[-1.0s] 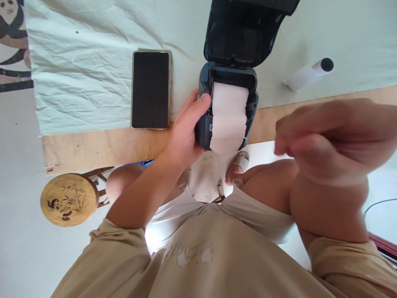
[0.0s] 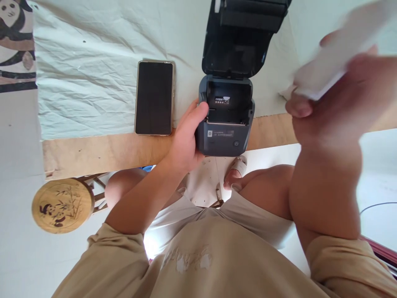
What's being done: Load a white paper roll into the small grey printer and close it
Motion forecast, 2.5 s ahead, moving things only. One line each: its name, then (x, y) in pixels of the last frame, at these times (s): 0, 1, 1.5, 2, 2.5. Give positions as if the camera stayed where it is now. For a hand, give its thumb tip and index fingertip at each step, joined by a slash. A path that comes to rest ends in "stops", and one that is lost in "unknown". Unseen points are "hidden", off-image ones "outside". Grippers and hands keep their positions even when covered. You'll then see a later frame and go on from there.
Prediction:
thick white paper roll with narrow core: (338, 56) (268, 91) stops
thin white paper roll with wide black core: (305, 89) (305, 89) (324, 71) (288, 89) (241, 114)
left hand: (202, 100)/(220, 103) (209, 99)/(222, 102) (200, 93)/(226, 100) (222, 108)/(227, 102) (219, 106)/(224, 103)
right hand: (331, 64)/(313, 60) (312, 91)/(332, 60) (311, 91)/(341, 55) unknown

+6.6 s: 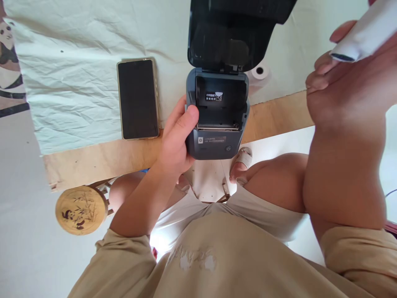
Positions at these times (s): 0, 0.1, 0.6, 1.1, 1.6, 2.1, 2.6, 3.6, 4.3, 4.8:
thick white paper roll with narrow core: (258, 75) (258, 75) (258, 75) (260, 82) (260, 83) (270, 74) (257, 83) (217, 111) (222, 141) (221, 147)
thin white paper roll with wide black core: hidden (352, 38) (308, 61) stops
left hand: (186, 100)/(210, 98) (186, 101)/(209, 98) (190, 101)/(208, 102) (194, 104)/(210, 91) (196, 101)/(211, 93) (195, 101)/(210, 102) (198, 103)/(210, 95) (214, 127)/(204, 97) (216, 132)/(203, 98) (215, 117)/(209, 98)

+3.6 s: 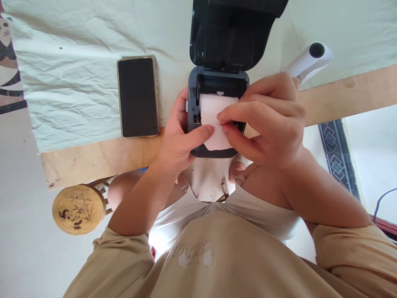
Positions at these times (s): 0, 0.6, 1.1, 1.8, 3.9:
thick white paper roll with narrow core: (218, 109) (221, 139) (221, 144) (221, 140) (298, 60)
left hand: (215, 125)/(205, 95) (217, 130)/(204, 97) (216, 115)/(210, 97) unknown
right hand: (228, 124)/(223, 122) (252, 102)/(245, 65) (231, 130)/(232, 70) (229, 125)/(243, 58) (293, 66)/(282, 57)

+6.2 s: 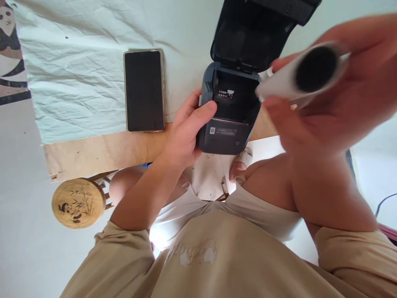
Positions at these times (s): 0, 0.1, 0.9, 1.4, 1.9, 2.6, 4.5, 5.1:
small grey label printer: (229, 106) (228, 107) (227, 106) (234, 109) (227, 105) (227, 106) (241, 113) (230, 108)
thin white paper roll with wide black core: hidden (250, 91) (229, 104) (236, 113) (224, 133) (224, 142) (246, 114) (344, 52)
left hand: (215, 98)/(222, 91) (218, 101)/(221, 88) (224, 118)/(214, 84) (226, 126)/(218, 80) (216, 116)/(207, 80) (214, 104)/(221, 99) (228, 110)/(233, 95) (208, 93)/(221, 102)

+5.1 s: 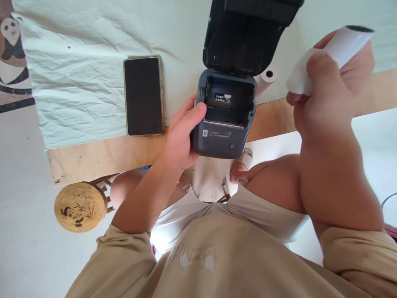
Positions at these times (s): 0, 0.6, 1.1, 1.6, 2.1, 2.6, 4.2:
thick white paper roll with narrow core: (264, 80) (264, 80) (267, 74) (294, 73) (241, 93) (226, 107) (225, 144)
thin white paper roll with wide black core: (332, 56) (307, 56) stops
left hand: (203, 97)/(217, 106) (205, 97)/(220, 99) (205, 95)/(218, 103) (209, 100)/(218, 94) (212, 103)/(220, 91) (204, 99)/(211, 93) (218, 136)/(206, 74)
right hand: (320, 57)/(320, 51) (296, 80)/(319, 32) (256, 95)/(277, 37) (271, 98)/(290, 35) (251, 105)/(250, 105) (233, 127)/(233, 130) unknown

